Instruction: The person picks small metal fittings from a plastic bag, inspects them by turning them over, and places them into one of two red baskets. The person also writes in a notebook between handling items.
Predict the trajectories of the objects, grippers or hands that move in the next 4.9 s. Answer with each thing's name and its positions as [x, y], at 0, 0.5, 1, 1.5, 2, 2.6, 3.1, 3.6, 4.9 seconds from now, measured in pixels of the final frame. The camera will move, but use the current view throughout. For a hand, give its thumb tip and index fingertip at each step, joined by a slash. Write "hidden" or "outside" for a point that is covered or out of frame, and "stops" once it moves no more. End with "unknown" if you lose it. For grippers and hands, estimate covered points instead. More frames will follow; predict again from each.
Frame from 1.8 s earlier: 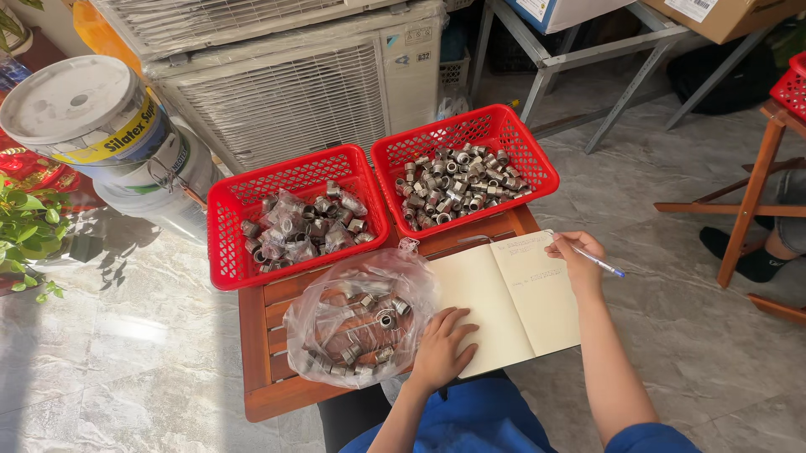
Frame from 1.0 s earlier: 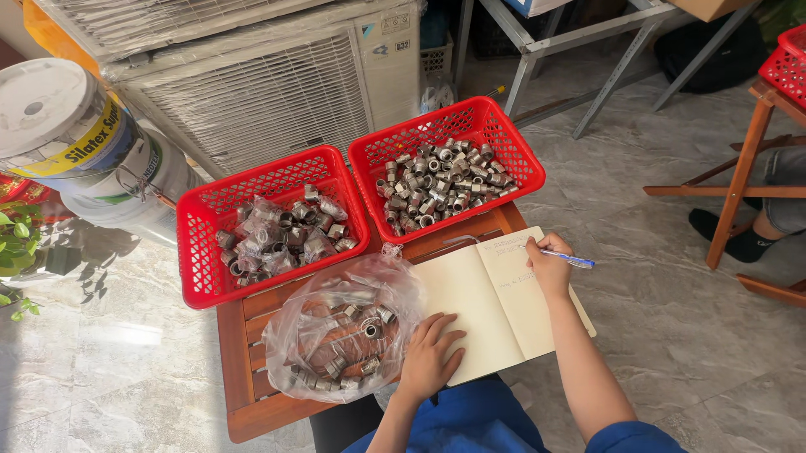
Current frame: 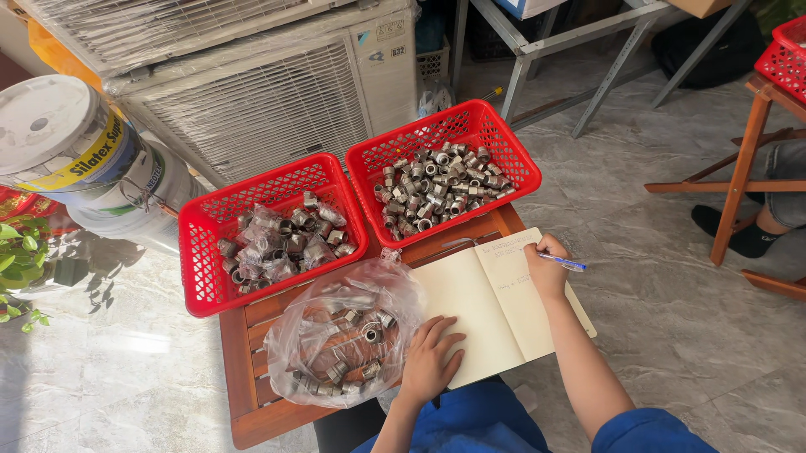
blue and white pen: [555, 259] [582, 276] [463, 309] [433, 312] stops
threaded metal fitting: hidden hidden hidden hidden [340, 361] [361, 369] [390, 387] [395, 408] [390, 410]
left hand: [460, 350]/[462, 338] [462, 350]/[464, 347] [382, 411]/[392, 408] [334, 380]/[334, 362] [343, 375]/[335, 368] [353, 395]/[342, 369] [378, 411]/[369, 381] [384, 438]/[375, 398] [390, 434]/[371, 406]
right hand: [533, 241]/[542, 253] [553, 237]/[548, 251] [472, 281]/[450, 258] [481, 298]/[477, 264] [483, 329]/[483, 300] [388, 383]/[379, 347] [406, 396]/[400, 367] [409, 420]/[407, 387] [405, 414]/[394, 382]

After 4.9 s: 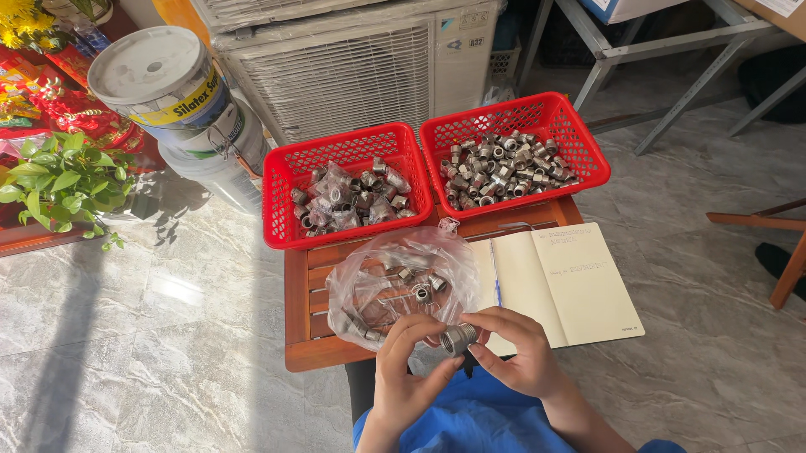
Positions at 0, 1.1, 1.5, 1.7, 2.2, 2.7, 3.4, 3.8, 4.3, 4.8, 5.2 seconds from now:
blue and white pen: [495, 273] [495, 273] [495, 273] [495, 273] [495, 273] [495, 273] [495, 273] [495, 273] [495, 273] [496, 285] [524, 253]
threaded metal fitting: [458, 337] [468, 352] [462, 352] [463, 346] [469, 344] [468, 356] [472, 343] [539, 234] [523, 155] hidden hidden
left hand: [460, 354]/[444, 329] [462, 354]/[458, 334] [455, 352]/[457, 331] [454, 351]/[451, 330] [460, 358]/[452, 330] [465, 373]/[447, 362] [472, 365]/[454, 332] [466, 348]/[462, 327] [441, 356]/[441, 344] [463, 359]/[464, 347] [479, 360]/[480, 351]
right hand: [469, 346]/[461, 318] [479, 371]/[471, 342] [469, 371]/[462, 346] [477, 360]/[473, 337] [486, 354]/[474, 326] [487, 360]/[477, 351] [484, 354]/[474, 325] [552, 243]/[547, 226] [539, 130]/[529, 131] [476, 275]/[480, 241] [524, 260]/[511, 248]

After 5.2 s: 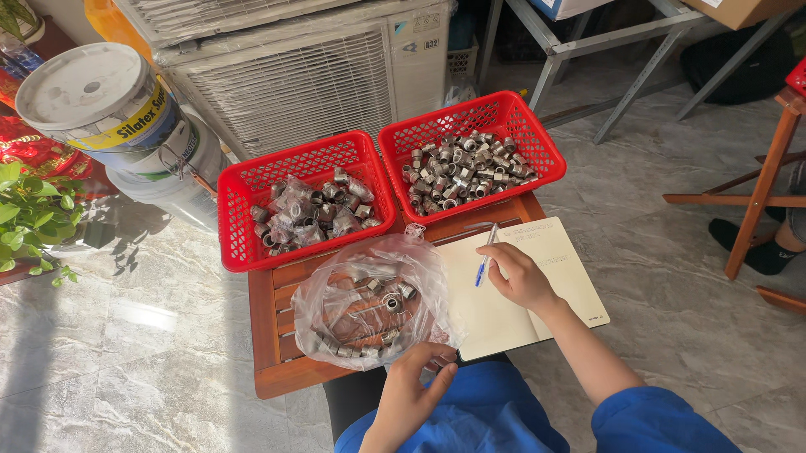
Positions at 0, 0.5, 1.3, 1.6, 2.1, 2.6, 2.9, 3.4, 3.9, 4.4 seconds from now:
blue and white pen: [486, 255] [647, 262] [623, 263] [622, 262] [603, 245] [588, 234] [584, 234] [600, 233] [518, 264] [473, 278]
left hand: [452, 366]/[453, 356] [495, 334]/[495, 314] [489, 324]/[490, 313] [487, 325]/[488, 315] [486, 325]/[487, 315] [484, 327]/[485, 317] [484, 327]/[484, 318] [485, 325]/[485, 316] [480, 353]/[482, 343] [385, 382]/[390, 375]
right hand: [491, 260]/[477, 249] [634, 231]/[635, 240] [581, 239]/[588, 251] [584, 240]/[590, 250] [563, 230]/[569, 239] [553, 222]/[556, 232] [553, 222]/[556, 231] [567, 213]/[570, 228] [500, 260]/[493, 244] [478, 265]/[456, 256]

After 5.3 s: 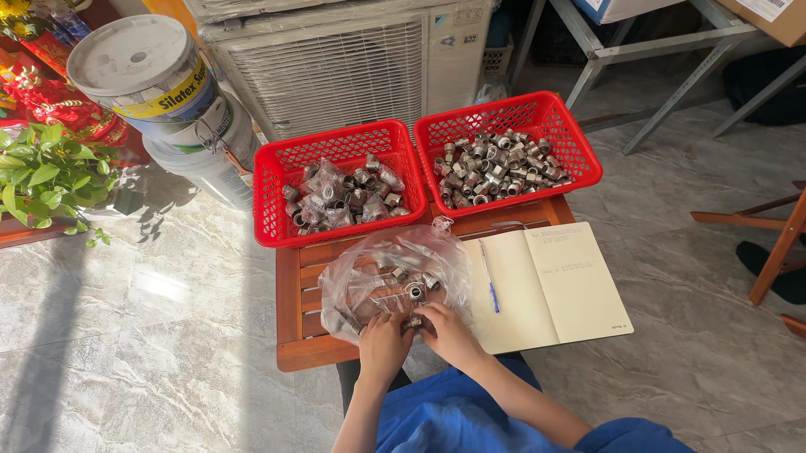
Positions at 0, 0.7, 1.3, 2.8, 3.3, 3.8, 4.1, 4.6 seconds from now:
threaded metal fitting: [413, 322] [422, 302] [457, 333] [463, 359] [467, 338] [467, 336] [468, 339] [478, 308]
left hand: [410, 330]/[406, 315] [412, 311]/[414, 293] [446, 346]/[442, 331] [471, 365]/[467, 351] [460, 353]/[454, 334] [458, 352]/[451, 324] [459, 354]/[451, 329] [456, 337]/[457, 323]
right hand: [420, 328]/[410, 309] [429, 312]/[424, 295] [465, 348]/[465, 315] [457, 358]/[451, 329] [472, 346]/[476, 318] [476, 352]/[478, 318] [480, 355]/[477, 320] [490, 306]/[486, 299]

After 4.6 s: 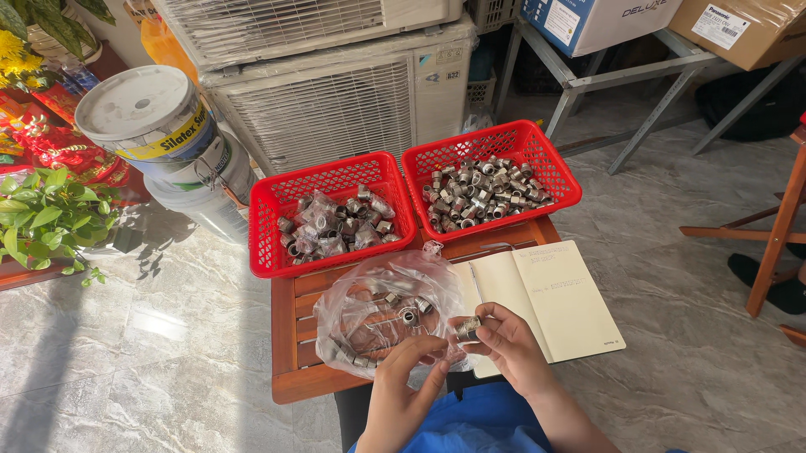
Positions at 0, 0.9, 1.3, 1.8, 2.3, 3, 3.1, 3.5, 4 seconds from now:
blue and white pen: [477, 291] [477, 291] [483, 303] [546, 261] [639, 281] [623, 274] [614, 263] [603, 259] [604, 263]
left hand: [446, 361]/[447, 347] [439, 367]/[441, 357] [457, 371]/[463, 362] [508, 375]/[510, 366] [508, 359]/[509, 340] [507, 360]/[509, 342] [507, 361]/[509, 344] stops
right hand: [479, 329]/[476, 321] [506, 214]/[502, 203] [470, 291]/[471, 261] [553, 262]/[548, 253] [620, 263]/[614, 258] [576, 253]/[589, 268] [569, 245]/[581, 259] [566, 244]/[576, 259] [570, 250]/[578, 262]

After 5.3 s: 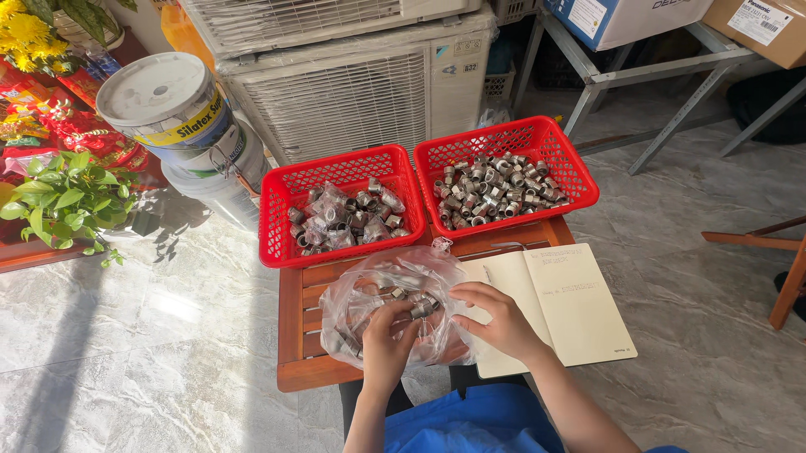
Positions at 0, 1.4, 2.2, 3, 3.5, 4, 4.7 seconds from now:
threaded metal fitting: [419, 310] [448, 343] [452, 346] [514, 176] hidden hidden hidden
left hand: [415, 323]/[413, 307] [442, 355]/[432, 337] [444, 358]/[437, 339] [429, 355]/[429, 340] [420, 355]/[420, 341] [420, 355]/[422, 341] [406, 332]/[409, 325]
right hand: [455, 319]/[447, 296] [457, 360]/[456, 328] [464, 356]/[461, 328] [525, 169]/[518, 168] [488, 186]/[476, 179] [424, 306]/[418, 294] [421, 319]/[424, 299]

